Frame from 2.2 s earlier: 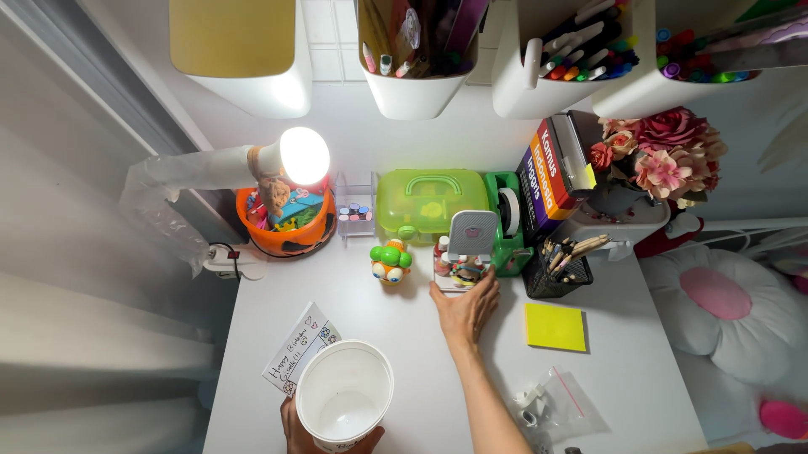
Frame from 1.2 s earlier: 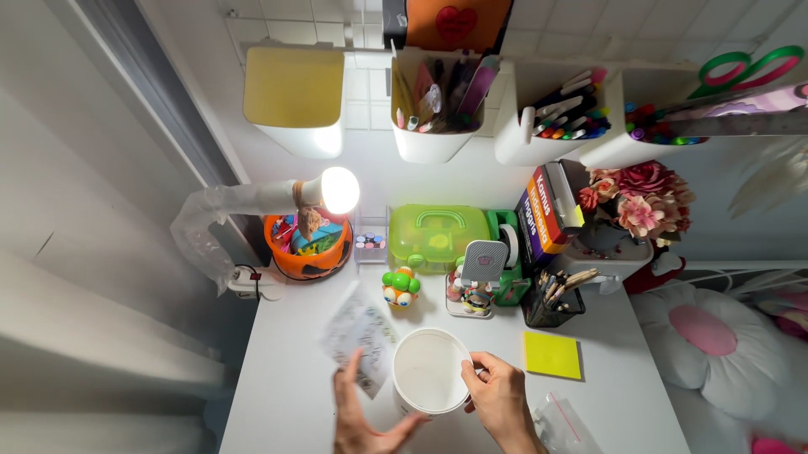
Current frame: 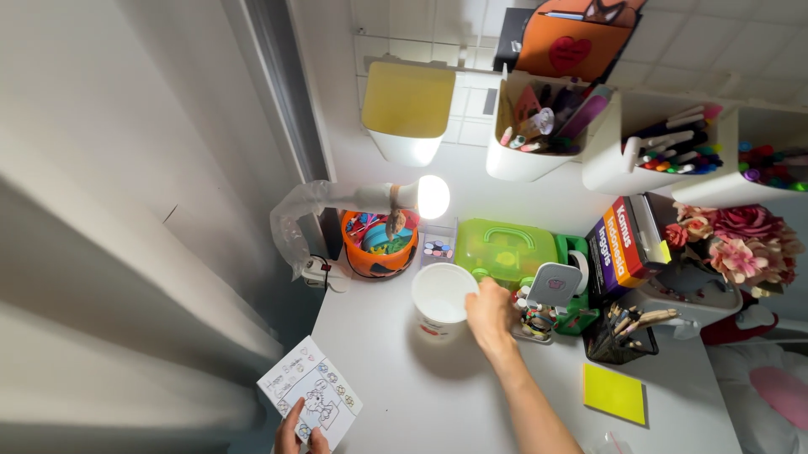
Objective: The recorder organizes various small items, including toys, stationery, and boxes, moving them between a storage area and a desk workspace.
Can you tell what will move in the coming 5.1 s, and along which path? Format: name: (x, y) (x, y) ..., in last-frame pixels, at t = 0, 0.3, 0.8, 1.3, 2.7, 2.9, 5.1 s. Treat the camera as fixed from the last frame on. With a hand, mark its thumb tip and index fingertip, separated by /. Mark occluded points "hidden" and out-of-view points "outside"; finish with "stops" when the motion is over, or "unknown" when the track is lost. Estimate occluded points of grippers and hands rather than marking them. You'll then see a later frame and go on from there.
white plastic tub: (443, 300) (438, 297) (411, 293) (414, 294) (450, 303) (480, 309) hidden
hand-drawn birthday card: (311, 393) (336, 368) (331, 379) (405, 380) (416, 307) (429, 307) hidden
left hand: (314, 429)/(298, 400) (339, 407)/(327, 375) (329, 418)/(297, 384) (383, 397)/(376, 369) (431, 336)/(413, 324) (434, 337)/(415, 326) unknown
right hand: (474, 293)/(480, 292) (463, 295)/(472, 301) (427, 300)/(423, 313) (445, 351)/(439, 336) (443, 302)/(434, 290) (452, 305)/(444, 289) unknown

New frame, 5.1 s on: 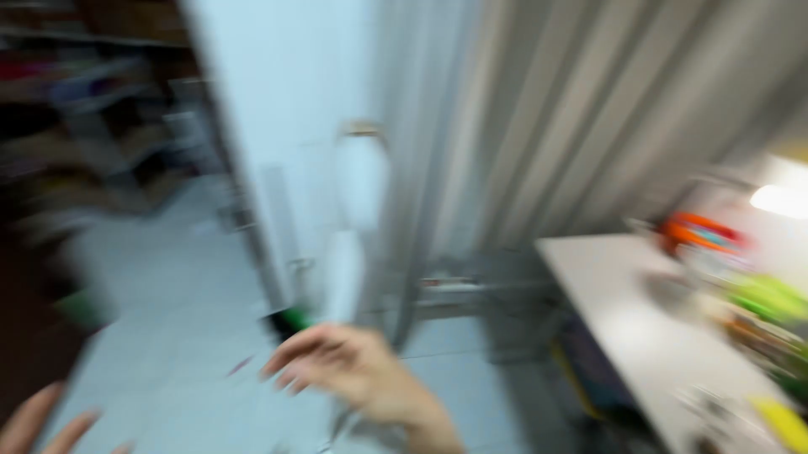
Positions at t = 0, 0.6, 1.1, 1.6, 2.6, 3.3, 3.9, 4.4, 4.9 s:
yellow tennis ball: hidden hidden (64, 67) (64, 67) (64, 67) (61, 70) (5, 56) outside outside
left hand: outside/(35, 428) outside outside outside/(10, 66) outside outside (0, 61)/(20, 71) outside/(4, 104) outside
right hand: (309, 362)/(296, 349) (126, 203)/(121, 200) (77, 91)/(75, 92) (192, 81)/(193, 81) (47, 68)/(51, 72) (65, 74)/(62, 66) outside/(9, 48) outside (18, 53)/(27, 60)

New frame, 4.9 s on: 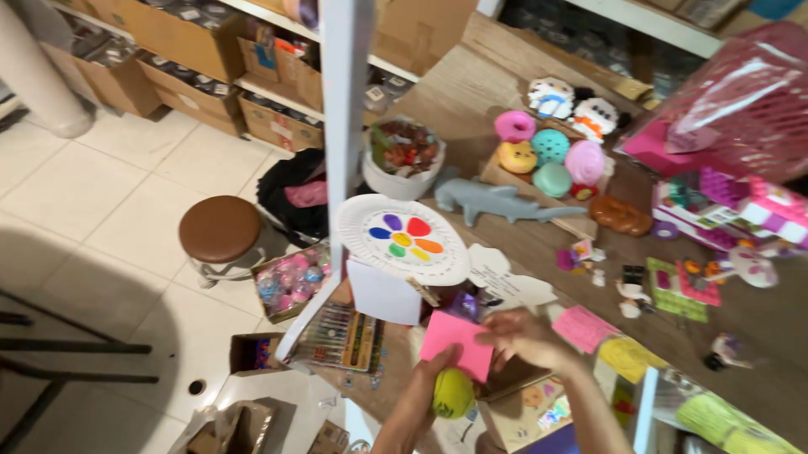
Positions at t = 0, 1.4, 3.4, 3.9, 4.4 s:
yellow tennis ball: (452, 392) outside hidden hidden hidden
pink sticky note pad: (457, 346) outside hidden hidden hidden
left hand: (449, 351)/(460, 355) outside unknown
right hand: (482, 324)/(483, 327) outside unknown

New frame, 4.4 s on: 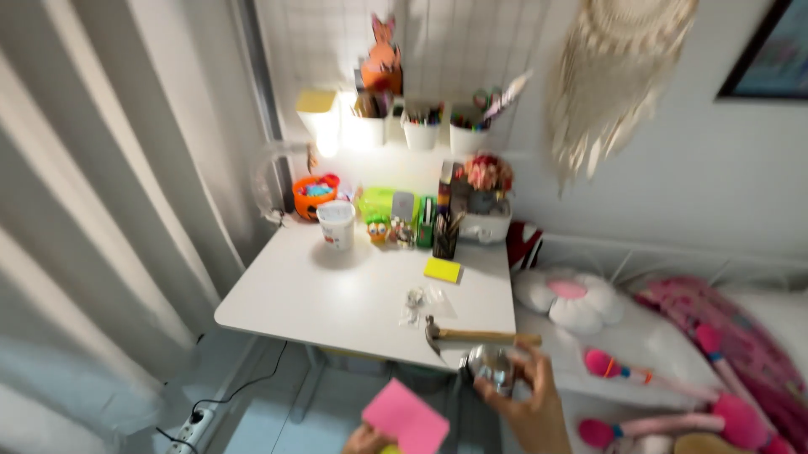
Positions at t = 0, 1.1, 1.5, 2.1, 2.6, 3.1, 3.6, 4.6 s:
yellow tennis ball: hidden (419, 335) (410, 320) (408, 292) (455, 299) (392, 296) (412, 301) (398, 290)
pink sticky note pad: hidden (421, 287) (436, 271) (431, 258) (431, 258) (432, 271) (425, 276) (421, 270)
yellow sticky note pad: (442, 270) (442, 270) (442, 270) (442, 270) (442, 270) (442, 270) (424, 287) hidden
silver desk bell: (489, 370) (457, 258) stops
right hand: (479, 392)/(516, 349) (462, 263)/(475, 247) (443, 272)/(450, 272) (410, 260)/(409, 269) (447, 272)/(456, 277) (434, 277)/(450, 282) (429, 285)/(442, 283) (429, 279)/(442, 277)

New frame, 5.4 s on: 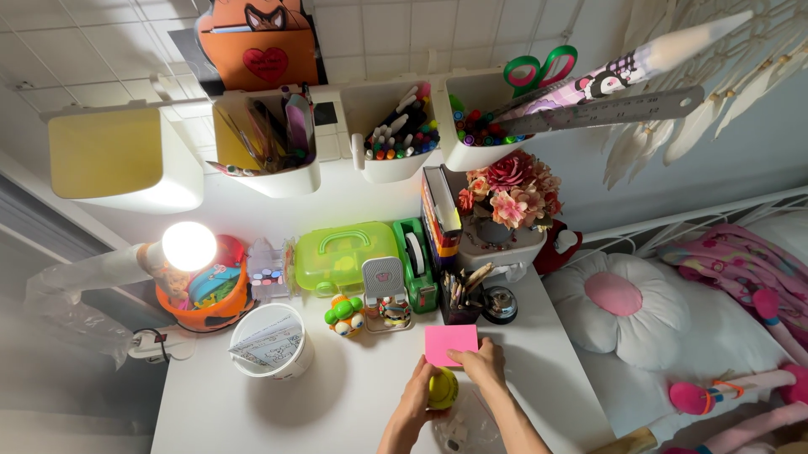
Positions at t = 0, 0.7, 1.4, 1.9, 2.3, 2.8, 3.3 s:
yellow tennis ball: (439, 387) (423, 370) (417, 368) (419, 374) (424, 323) (431, 319) (431, 319)
pink sticky note pad: (451, 344) (454, 350) (466, 351) stops
yellow sticky note pad: hidden (438, 337) (482, 368) (482, 368) (482, 368) hidden hidden
left hand: (435, 367)/(436, 359) (406, 355)/(422, 358) (374, 372)/(393, 367) (400, 381)/(403, 369) (408, 347)/(409, 335) (408, 340)/(408, 328) (641, 420)/(648, 414)
right hand: (449, 353)/(467, 350) (454, 354)/(468, 337) (399, 373)/(411, 347) (417, 371)/(425, 356) (425, 343)/(432, 317) (540, 375)/(546, 359) outside

